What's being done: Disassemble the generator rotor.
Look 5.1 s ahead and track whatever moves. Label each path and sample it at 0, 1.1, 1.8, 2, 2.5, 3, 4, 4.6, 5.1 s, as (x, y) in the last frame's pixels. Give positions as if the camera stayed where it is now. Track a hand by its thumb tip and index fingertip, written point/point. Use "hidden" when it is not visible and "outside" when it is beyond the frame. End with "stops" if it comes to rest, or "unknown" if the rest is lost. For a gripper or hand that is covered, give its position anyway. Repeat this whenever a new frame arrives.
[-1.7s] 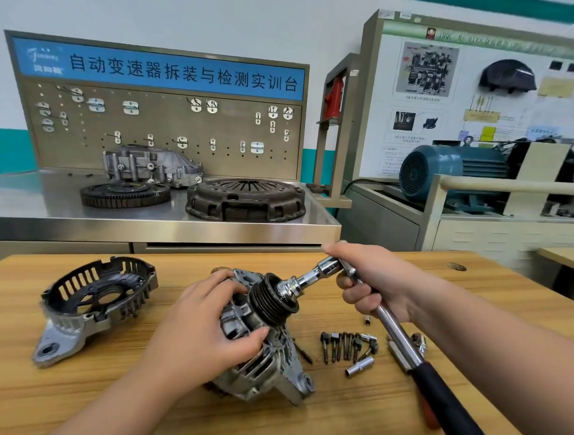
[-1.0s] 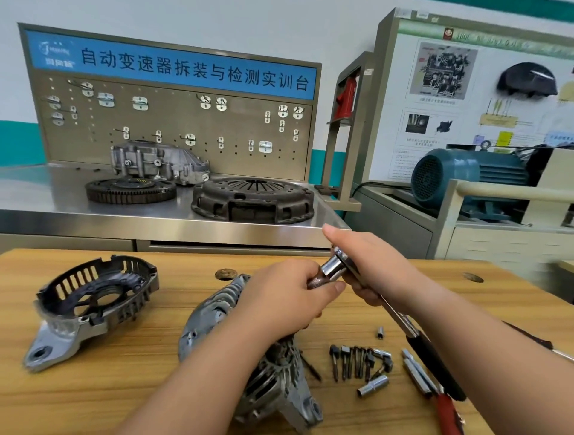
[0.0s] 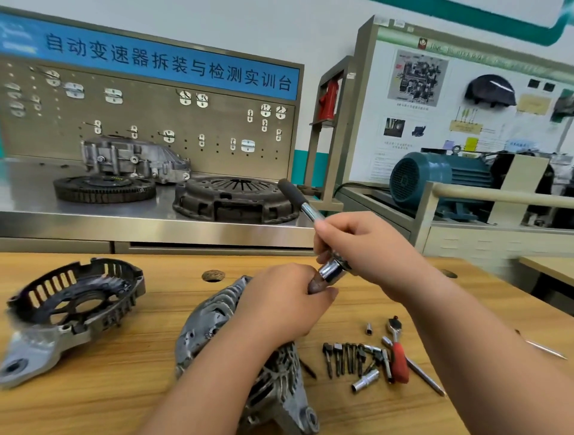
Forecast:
black-handled ratchet wrench with socket: (318, 221) (282, 204) (309, 207) (292, 204) (336, 251) (307, 197) (293, 196) (289, 198) (316, 217)
silver alternator with black pulley: (244, 354) (244, 344) (245, 349) (244, 347) (245, 345) (245, 341) (244, 345) stops
left hand: (337, 282)/(307, 300) (336, 289)/(317, 296) (330, 286)/(303, 306) (341, 292)/(318, 303) (333, 285)/(304, 308) (344, 292)/(315, 315) (328, 284)/(305, 303) stops
right hand: (313, 221)/(314, 255) (321, 268)/(299, 232) (314, 249)/(309, 254) (332, 274)/(346, 274) (320, 241)/(319, 240) (329, 262)/(335, 254) (324, 254)/(299, 210) (310, 245)/(290, 251) (316, 231)/(297, 234)

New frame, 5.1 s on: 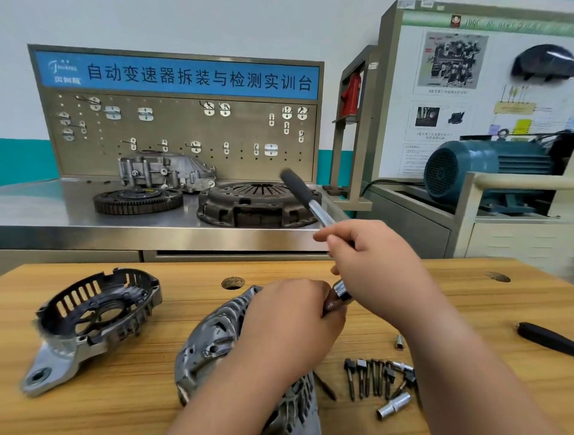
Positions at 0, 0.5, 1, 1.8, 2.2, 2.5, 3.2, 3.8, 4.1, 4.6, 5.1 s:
black-handled ratchet wrench with socket: (325, 220) (277, 208) (336, 226) (305, 206) (303, 207) (273, 215) (296, 202) (341, 227) (292, 201) (320, 216) (280, 204)
right hand: (325, 235)/(305, 239) (325, 271)/(306, 283) (333, 237)/(312, 247) (318, 237)/(297, 249) (320, 244)/(291, 255) (326, 280)/(305, 280) (317, 250)/(280, 234) (332, 238)/(311, 230) (314, 260)/(287, 246) (320, 242)/(299, 236) (325, 279)/(304, 290)

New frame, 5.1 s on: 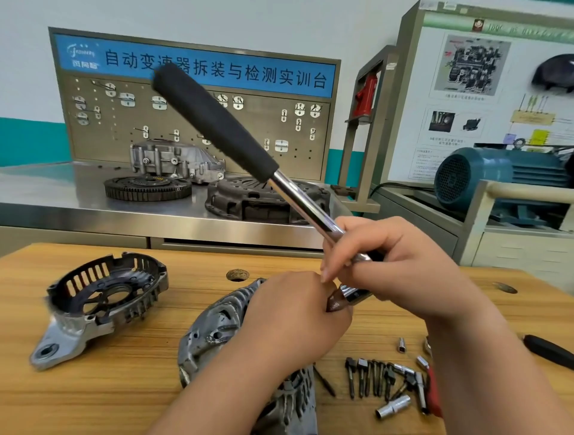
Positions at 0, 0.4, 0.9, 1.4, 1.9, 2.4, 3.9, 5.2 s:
black-handled ratchet wrench with socket: (296, 197) (323, 201) (298, 194) (346, 222) (296, 192) (346, 221) (310, 197) (335, 216)
left hand: (349, 293)/(327, 310) (345, 292)/(318, 314) (347, 295)/(318, 317) (342, 291)/(321, 312) (343, 289)/(321, 310) (345, 291)/(319, 312) (353, 286)/(322, 312) (353, 289)/(314, 311)
right hand: (335, 275)/(315, 284) (329, 238)/(306, 232) (336, 260)/(317, 271) (347, 232)/(321, 240) (337, 253)/(303, 230) (344, 233)/(314, 228) (321, 236)/(304, 227) (342, 237)/(311, 239)

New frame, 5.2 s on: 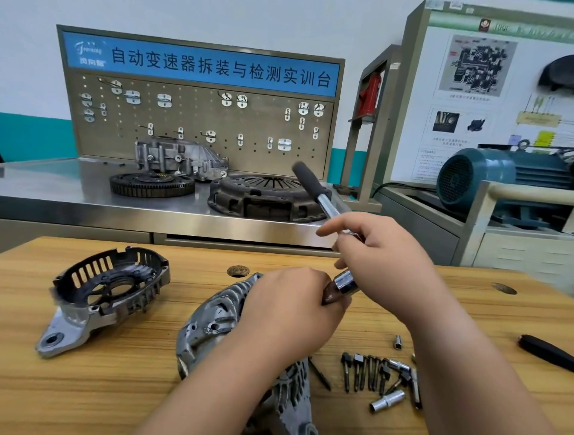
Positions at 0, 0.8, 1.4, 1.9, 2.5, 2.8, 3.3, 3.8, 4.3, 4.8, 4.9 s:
black-handled ratchet wrench with socket: (332, 213) (337, 212) (296, 192) (343, 219) (312, 190) (348, 222) (298, 191) (336, 214) (306, 193) (327, 203) (307, 192)
left hand: (349, 285)/(311, 305) (348, 289)/(315, 310) (350, 291)/(313, 310) (349, 292)/(316, 311) (344, 287)/(317, 306) (345, 289)/(318, 310) (343, 289)/(316, 308) (337, 288)/(313, 307) (335, 292)/(332, 314) (332, 294)/(328, 316) (335, 293)/(325, 317)
right hand: (339, 233)/(309, 235) (342, 226)/(317, 231) (337, 252)/(315, 256) (341, 236)/(322, 246) (328, 240)/(308, 228) (345, 240)/(323, 248) (332, 260)/(321, 245) (337, 246)/(309, 243) (331, 254)/(312, 234) (330, 248)/(303, 253) (330, 252)/(304, 260)

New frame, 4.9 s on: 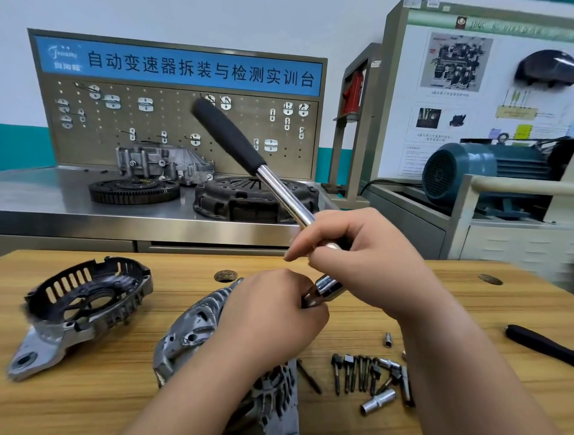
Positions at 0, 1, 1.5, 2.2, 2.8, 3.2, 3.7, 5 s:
black-handled ratchet wrench with socket: (283, 193) (284, 193) (311, 209) (277, 191) (296, 197) (276, 188) (312, 210) (263, 204)
left hand: (320, 296)/(309, 321) (328, 293)/(298, 316) (331, 290)/(298, 314) (335, 292)/(298, 314) (330, 290)/(295, 313) (340, 291)/(299, 314) (336, 290)/(296, 312) (332, 292)/(295, 315)
right hand: (310, 254)/(282, 264) (315, 260)/(292, 260) (314, 241)/(291, 244) (309, 250)/(277, 226) (313, 246)/(272, 221) (306, 252)/(278, 239) (317, 233)/(289, 237) (314, 261)/(286, 259)

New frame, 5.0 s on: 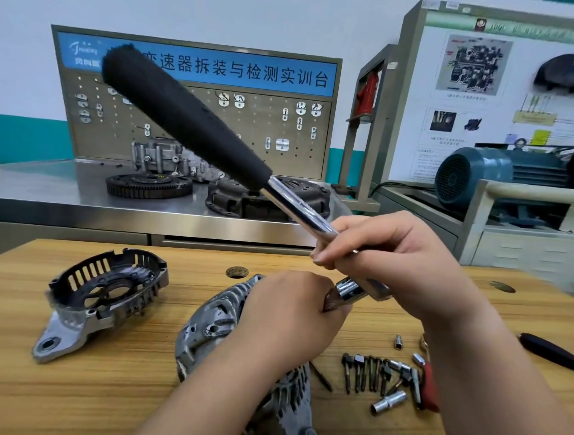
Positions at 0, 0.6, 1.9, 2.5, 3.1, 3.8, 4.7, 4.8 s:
black-handled ratchet wrench with socket: (289, 202) (333, 208) (305, 189) (350, 231) (390, 284) (537, 288) (528, 365) (520, 367)
left hand: (349, 291)/(312, 311) (347, 291)/(312, 312) (362, 305)/(333, 314) (300, 255)/(332, 277) (311, 269)/(330, 276) (390, 336)/(453, 379) (420, 422)/(438, 403) (417, 423)/(433, 401)
right hand: (335, 259)/(311, 256) (336, 233)/(308, 237) (326, 249)/(308, 242) (344, 260)/(338, 243) (386, 292)/(383, 274) (540, 315)/(523, 282) (524, 385)/(504, 361) (514, 387)/(492, 358)

